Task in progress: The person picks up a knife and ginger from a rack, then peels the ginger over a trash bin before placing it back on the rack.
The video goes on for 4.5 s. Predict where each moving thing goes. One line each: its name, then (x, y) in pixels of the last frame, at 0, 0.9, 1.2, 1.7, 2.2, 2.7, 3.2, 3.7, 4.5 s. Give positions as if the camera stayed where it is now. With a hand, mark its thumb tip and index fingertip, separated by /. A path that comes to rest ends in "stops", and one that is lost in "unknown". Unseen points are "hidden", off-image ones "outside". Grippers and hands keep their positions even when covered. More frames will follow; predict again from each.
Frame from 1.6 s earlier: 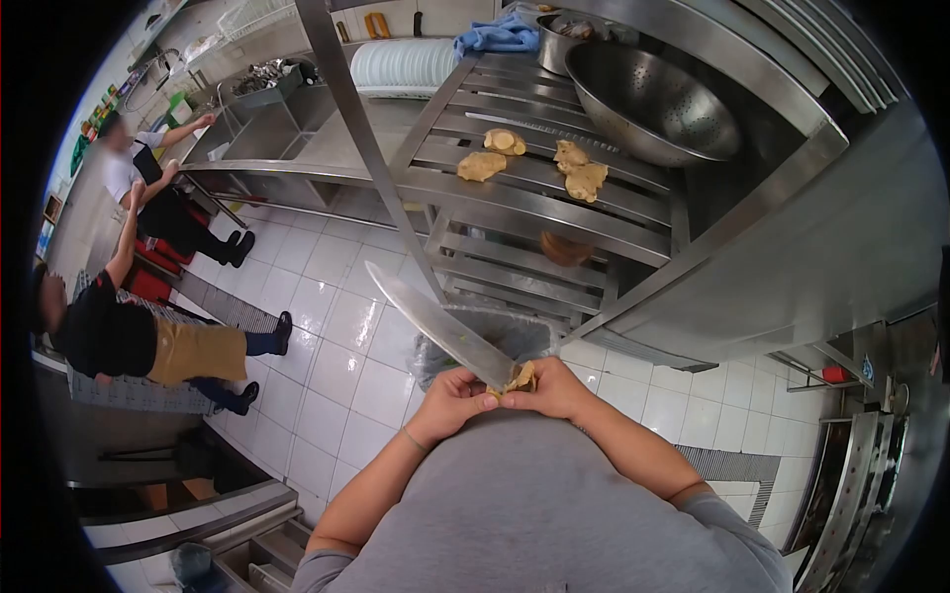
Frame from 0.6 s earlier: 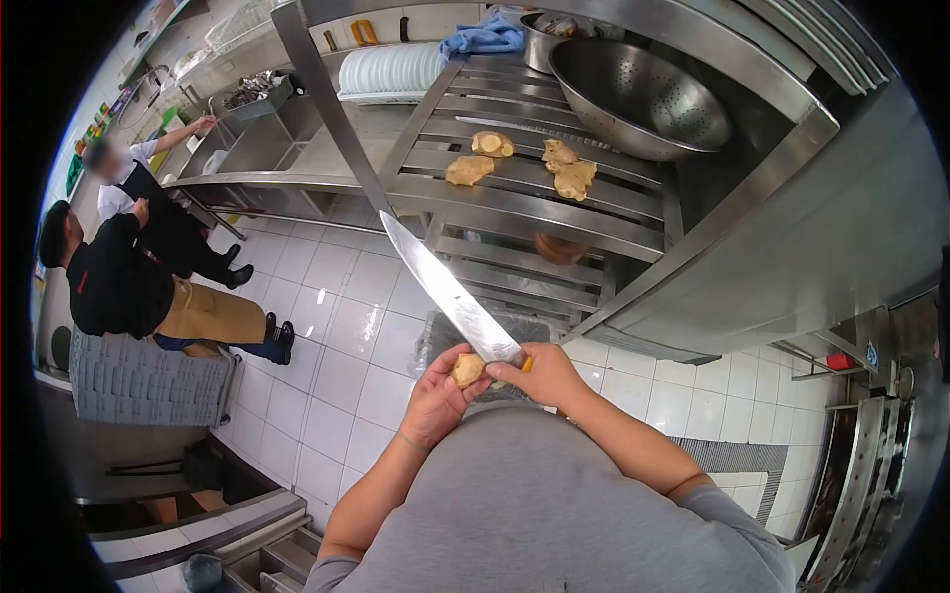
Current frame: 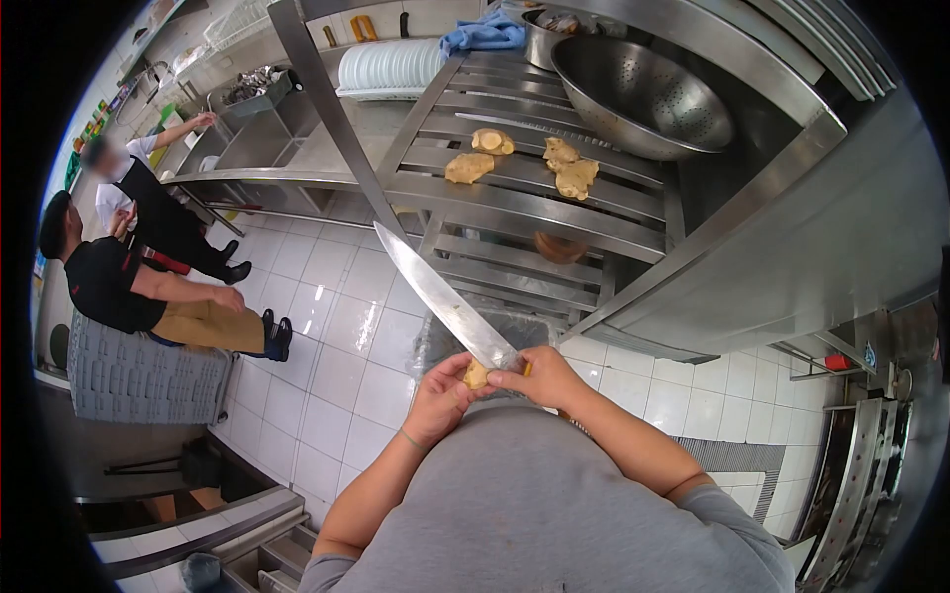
large knife with yellow handle: (454, 310) (438, 330) (479, 289) (462, 304) (467, 303) (456, 320) (451, 323) (446, 347) (448, 324)
left hand: (463, 381)/(475, 351) (480, 387)/(480, 350) (463, 372)/(469, 342) (457, 357)/(470, 349) (481, 375)/(484, 352) (484, 381)/(487, 360) (489, 384)/(488, 362) (488, 391)/(490, 384) (477, 397)/(483, 377)
right hand: (489, 377)/(518, 380) (487, 385)/(500, 379) (512, 349)/(517, 350) (495, 370)/(514, 361) (493, 371)/(511, 364) (492, 379)/(519, 374) (494, 382)/(522, 374) (493, 393)/(514, 380) (495, 391)/(523, 388)

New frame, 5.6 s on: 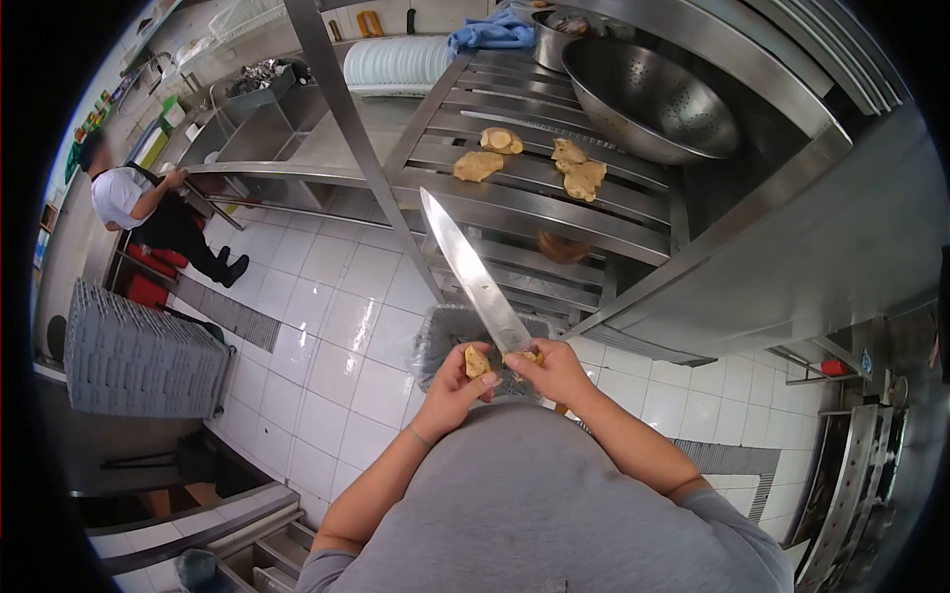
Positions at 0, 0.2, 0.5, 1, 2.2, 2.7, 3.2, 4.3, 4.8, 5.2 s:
large knife with yellow handle: (479, 285) (475, 288) (465, 298) (453, 313) (452, 349) (454, 312) (390, 372) (399, 409) (418, 391) (429, 361)
small ginger piece: (475, 362) (475, 359) (475, 366) (478, 372) (482, 390) (468, 379) (435, 432) (472, 462) (485, 463) (469, 462)
left hand: (491, 371)/(489, 342) (485, 372)/(479, 337) (485, 378)/(480, 343) (491, 385)/(485, 351) (495, 396)/(493, 387) (474, 388)/(478, 366) (445, 440)/(441, 425) (470, 482)/(463, 441) (489, 478)/(477, 442) (473, 476)/(459, 439)
right hand: (506, 355)/(514, 359) (503, 347)/(519, 341) (496, 365)/(519, 358) (495, 374)/(525, 367) (498, 391)/(521, 378) (491, 374)/(512, 366) (450, 416)/(455, 398) (477, 457)/(477, 453) (488, 440)/(493, 437) (487, 402)/(493, 409)

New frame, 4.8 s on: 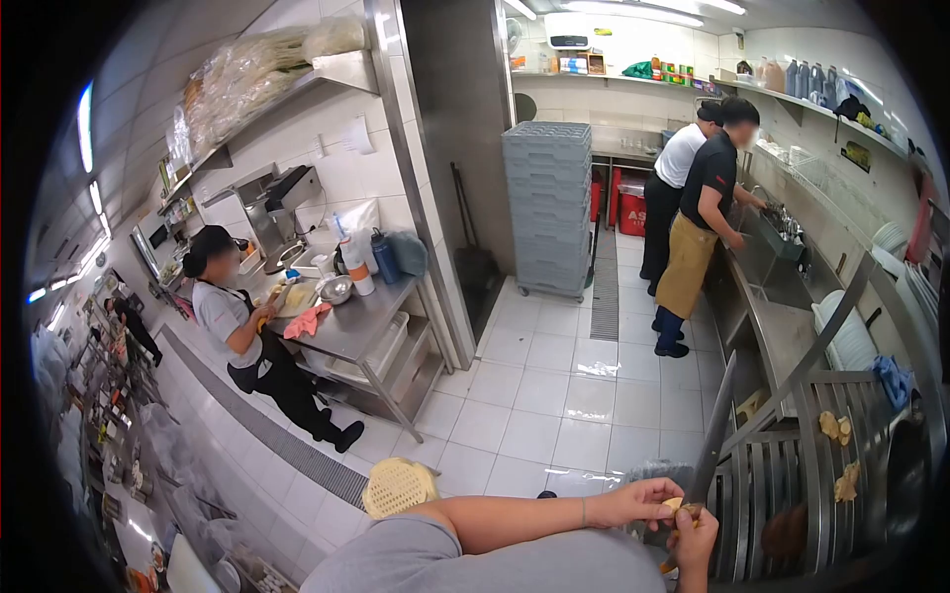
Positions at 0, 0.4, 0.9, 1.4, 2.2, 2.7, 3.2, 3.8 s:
large knife with yellow handle: (711, 445) (725, 447) (740, 466) (736, 430) (723, 435) (715, 442) (703, 447) (694, 452)
small ginger piece: (672, 504) (668, 494) (669, 494) (682, 474) (679, 488) (680, 498) (676, 506) (673, 505)
left hand: (668, 507)/(683, 495) (664, 497)/(680, 484) (666, 499)/(680, 480) (676, 464)/(695, 457) (680, 480)/(698, 470) (683, 494)/(701, 483) (678, 509)/(693, 493) (680, 515)/(693, 492)
right hand: (681, 505)/(676, 511) (702, 498)/(693, 506) (708, 505)/(717, 509) (696, 501)/(703, 507) (696, 498)/(700, 505) (692, 507)/(697, 519) (684, 513)/(691, 527) (681, 513)/(692, 528)

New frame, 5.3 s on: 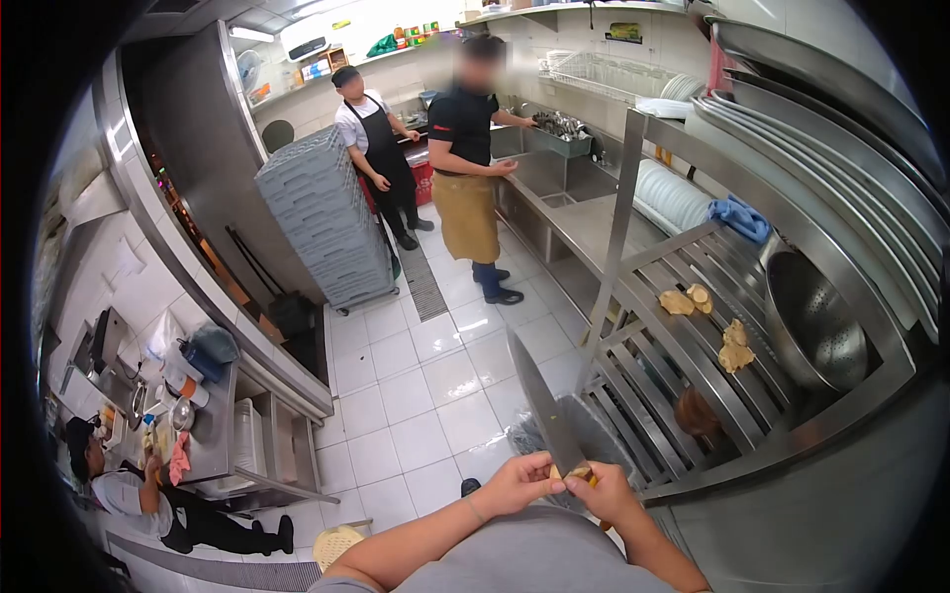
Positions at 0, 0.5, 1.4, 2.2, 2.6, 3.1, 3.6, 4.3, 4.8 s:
large knife with yellow handle: (549, 418) (584, 427) (608, 468) (599, 436) (582, 404) (596, 404) (567, 432) (547, 446) (549, 436)
small ginger piece: (558, 471) (544, 451) (702, 337) stops
knobby ginger piece: (675, 302) (675, 302) (675, 302) (532, 418) (539, 454) (550, 478) (555, 492) stops
left hand: (561, 484)/(573, 464) (554, 459)/(561, 439) (703, 339)/(712, 309) (536, 417)/(546, 404) (539, 434)/(554, 445) (548, 452)/(571, 460) (555, 468)/(575, 478) (559, 470)/(573, 482) (561, 460)/(571, 472)
right hand: (564, 480)/(568, 475) (596, 464)/(606, 468) (605, 509)/(619, 510) (599, 490)/(603, 489) (581, 456)/(580, 458) (572, 486)/(583, 479) (573, 498)/(586, 494) (570, 502)/(595, 499) (560, 495)/(583, 486)

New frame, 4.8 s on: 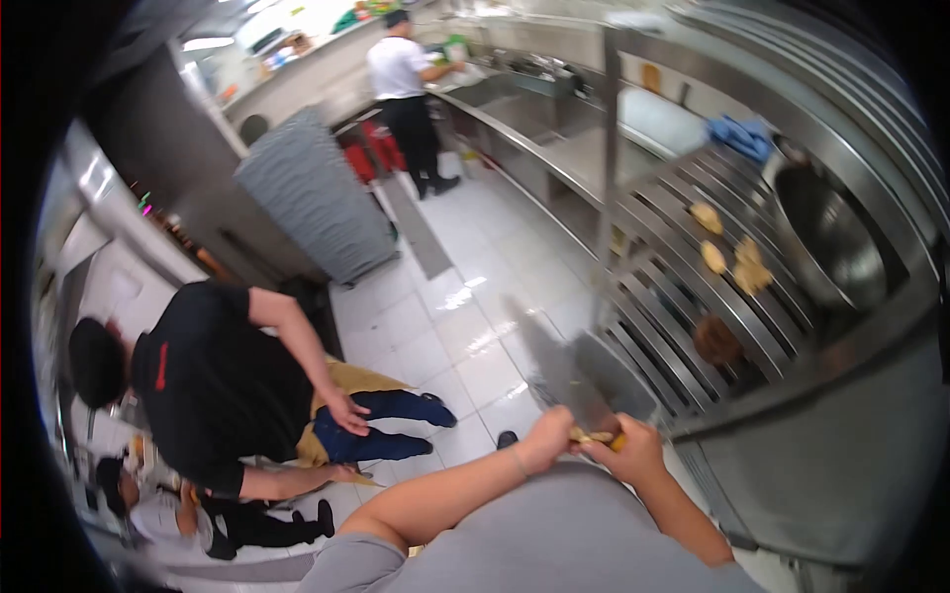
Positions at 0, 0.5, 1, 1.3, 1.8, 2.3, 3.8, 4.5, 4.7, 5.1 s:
large knife with yellow handle: (566, 378) (580, 360) (580, 360) (596, 351) (639, 337) (611, 342) (586, 359) (608, 343) (603, 345) (585, 359)
knobby ginger piece: (583, 436) (584, 420) (596, 422) (600, 414) (587, 391) (600, 403) (605, 413) (615, 414) (614, 414) (607, 419)
left hand: (581, 403)/(594, 414) (576, 392)/(591, 409) (588, 395)/(603, 406) (587, 382)/(599, 372) (588, 396)/(589, 377) (608, 417)/(606, 385) (614, 425)/(609, 411) (617, 430)/(623, 393) (605, 423)/(618, 392) (609, 426)/(619, 418)
right hand: (584, 441)/(608, 428) (593, 428)/(615, 426) (592, 429)/(617, 428) (599, 419)/(608, 425) (635, 388)/(649, 394) (613, 406)/(624, 408) (613, 415)/(639, 419) (619, 413)/(623, 422) (615, 414)/(618, 419) (611, 424)/(620, 420)

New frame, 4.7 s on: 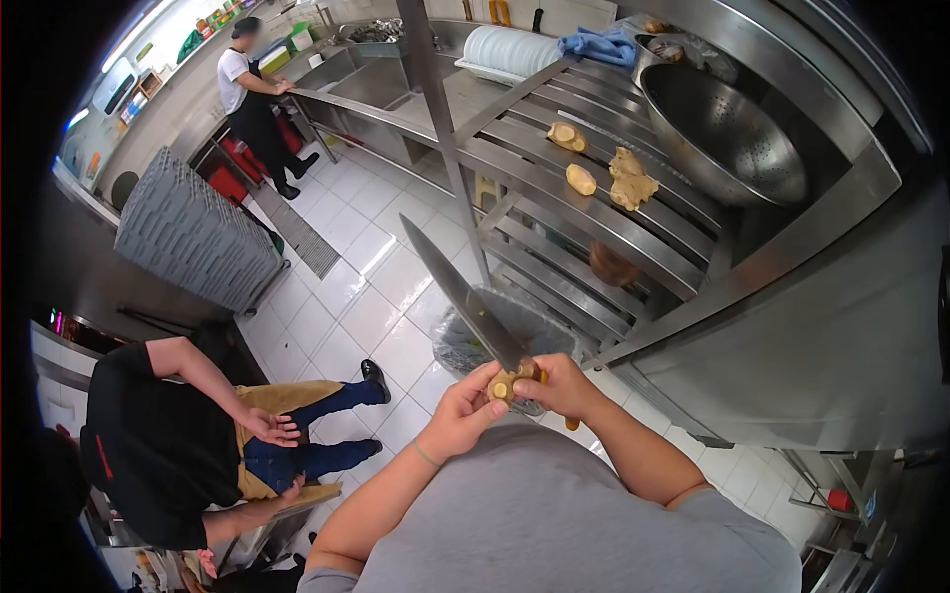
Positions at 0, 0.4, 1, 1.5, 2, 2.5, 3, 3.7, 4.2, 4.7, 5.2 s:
large knife with yellow handle: (475, 311) (460, 331) (450, 354) (476, 321) (470, 329) (467, 328) (476, 319) (475, 309) (470, 313) (462, 315) (505, 291)
left hand: (497, 400)/(504, 359) (502, 402)/(515, 385) (512, 407)/(510, 386) (509, 398)/(504, 367) (516, 397)/(495, 387) (517, 392)/(489, 389) (521, 392)/(496, 388) (498, 383)/(515, 359) (498, 386)/(514, 363) (499, 385)/(512, 360) (479, 373)/(493, 358)
right hand: (510, 382)/(518, 385) (510, 393)/(521, 383) (506, 400)/(526, 388) (510, 385)/(528, 384) (507, 385)/(542, 381) (512, 381)/(548, 377) (523, 373)/(542, 371) (518, 377)/(530, 381) (517, 382)/(529, 380) (509, 388)/(521, 380) (528, 375)/(531, 375)

